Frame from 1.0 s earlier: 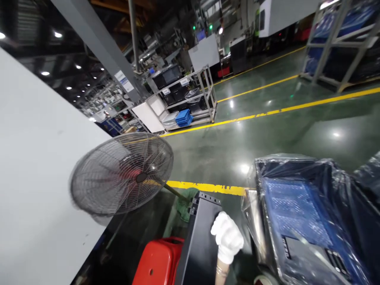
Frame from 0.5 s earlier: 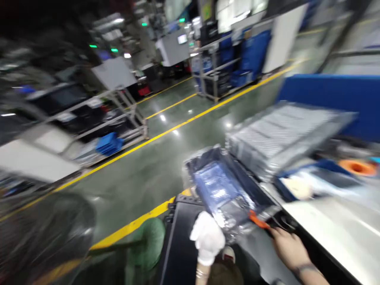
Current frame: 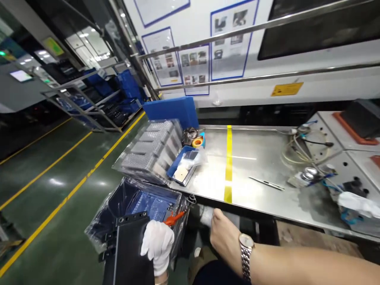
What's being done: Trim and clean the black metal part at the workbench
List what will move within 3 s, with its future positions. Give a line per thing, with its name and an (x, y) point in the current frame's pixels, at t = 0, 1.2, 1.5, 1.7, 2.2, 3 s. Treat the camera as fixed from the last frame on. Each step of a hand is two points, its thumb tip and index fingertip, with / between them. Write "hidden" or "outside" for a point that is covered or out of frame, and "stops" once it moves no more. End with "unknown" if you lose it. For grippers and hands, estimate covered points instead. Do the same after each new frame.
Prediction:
black metal housing part: hidden (181, 251) (180, 254) (181, 255) (182, 258) (183, 267)
right hand: (215, 247)/(219, 242) (249, 271)/(254, 262) (248, 274)/(254, 265) (250, 277)/(256, 268) (250, 282)/(257, 275) outside/(256, 271)

